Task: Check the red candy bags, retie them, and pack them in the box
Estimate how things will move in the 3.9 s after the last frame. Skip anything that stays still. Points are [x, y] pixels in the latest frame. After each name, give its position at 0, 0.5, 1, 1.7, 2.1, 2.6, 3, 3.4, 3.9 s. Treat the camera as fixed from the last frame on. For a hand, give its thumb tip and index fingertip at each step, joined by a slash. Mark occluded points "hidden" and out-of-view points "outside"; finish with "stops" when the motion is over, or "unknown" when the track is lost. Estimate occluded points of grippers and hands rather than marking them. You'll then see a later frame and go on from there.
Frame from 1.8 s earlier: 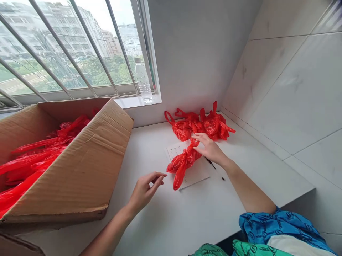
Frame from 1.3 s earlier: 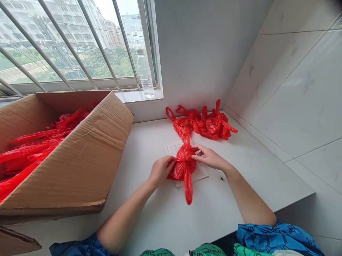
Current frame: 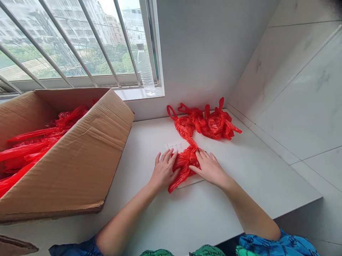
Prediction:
left hand: [178, 168]/[179, 153] [188, 166]/[186, 150] [187, 166]/[187, 151] [188, 166]/[187, 155] [177, 155]/[178, 150] [181, 160]/[182, 162] [168, 153]/[170, 149] [170, 149]/[171, 149] [169, 163]/[174, 169]
right hand: [190, 164]/[194, 152] [184, 159]/[188, 146] unknown

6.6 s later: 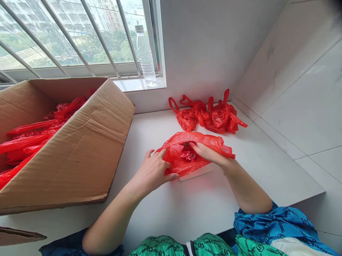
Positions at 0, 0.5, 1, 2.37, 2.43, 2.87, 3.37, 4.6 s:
red plastic candy bag: [190, 153] [188, 155] [192, 156] [192, 158] [192, 159] [197, 160] [195, 150] [185, 148]
left hand: [178, 175]/[166, 179] [177, 173]/[169, 176] [182, 160]/[178, 154] [177, 157]/[175, 158] [178, 162]/[176, 160] [169, 186]/[175, 176] [150, 121]/[157, 123] [177, 124]/[179, 129]

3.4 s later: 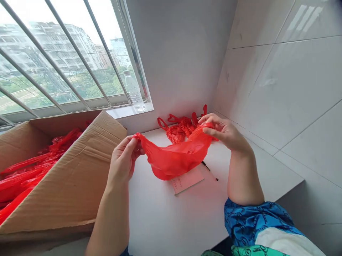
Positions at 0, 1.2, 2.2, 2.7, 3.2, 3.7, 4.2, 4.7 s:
red plastic candy bag: [175, 159] [171, 160] [171, 166] [167, 167] [167, 169] [173, 171] [175, 178] [174, 181]
left hand: [139, 142]/[145, 142] [161, 141]/[165, 145] [171, 151]/[173, 147] [162, 146]/[166, 142] [144, 149]/[140, 145] [170, 166]/[169, 158] [171, 170]/[170, 160] [167, 174]/[168, 173]
right hand: [203, 131]/[206, 133] [170, 141]/[172, 133] [171, 150]/[169, 144] [173, 155]/[172, 153] [195, 169]/[195, 169] [172, 175]/[168, 152] [172, 171]/[168, 158] [174, 181]/[170, 168]

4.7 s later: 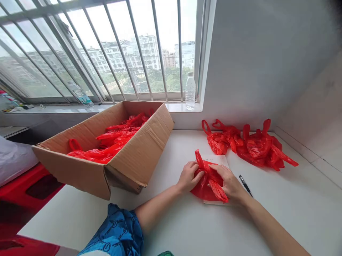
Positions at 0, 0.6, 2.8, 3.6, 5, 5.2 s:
red plastic candy bag: [208, 182] [160, 212] hidden hidden hidden hidden
red plastic candy bag: [217, 142] [217, 142] [218, 137] [210, 167] [218, 170] [217, 171]
left hand: [203, 172]/[203, 171] [154, 175]/[154, 181] [191, 190]/[196, 192] [202, 166]/[199, 159] [204, 157]/[205, 153] [208, 162]/[211, 158]
right hand: [209, 182]/[207, 167] [230, 182]/[226, 186] [216, 138]/[215, 138] [215, 165]/[211, 162] [237, 160]/[239, 166] [229, 163]/[228, 158]

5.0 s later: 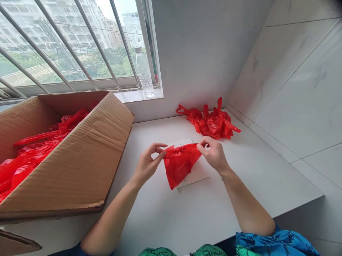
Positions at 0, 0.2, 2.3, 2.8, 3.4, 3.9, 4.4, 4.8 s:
red plastic candy bag: [180, 164] [179, 165] [186, 167] [184, 166] [184, 168] [186, 168] [186, 171] [186, 171]
red snack packet with cartoon print: hidden hidden hidden hidden hidden [181, 166] [179, 157] [176, 155]
left hand: [166, 153]/[168, 148] [171, 157]/[174, 151] [177, 176]/[168, 190] [173, 168]/[168, 165] [171, 165]/[170, 167] [167, 174]/[170, 177] [163, 162]/[164, 156] [167, 163]/[168, 159]
right hand: [197, 146]/[200, 151] [191, 152]/[190, 147] [195, 176]/[196, 169] unknown

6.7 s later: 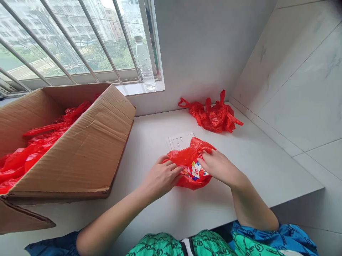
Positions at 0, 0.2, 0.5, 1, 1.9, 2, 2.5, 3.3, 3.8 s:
red plastic candy bag: [191, 165] [190, 161] [188, 162] [186, 163] [184, 159] [183, 159] [180, 162] [178, 144] [173, 156]
red snack packet with cartoon print: [197, 169] [199, 163] [185, 163] [183, 155] hidden hidden hidden hidden hidden
small orange-pink candy packet: hidden [183, 171] [181, 171] [179, 169] [176, 159] [176, 159] [176, 159] hidden hidden
left hand: [180, 174]/[180, 175] [184, 178]/[173, 185] [185, 196]/[173, 190] [183, 193]/[178, 182] [173, 168]/[172, 154] [168, 171]/[168, 158] [157, 175]/[157, 173] [141, 97]/[159, 107] [177, 140]/[177, 123]
right hand: [206, 158]/[207, 164] [207, 154]/[205, 159] [199, 153]/[198, 159] [186, 174]/[186, 171] [194, 161]/[184, 152] [203, 156]/[196, 152] [194, 146]/[191, 146] [193, 116]/[196, 92] [168, 137]/[162, 125]

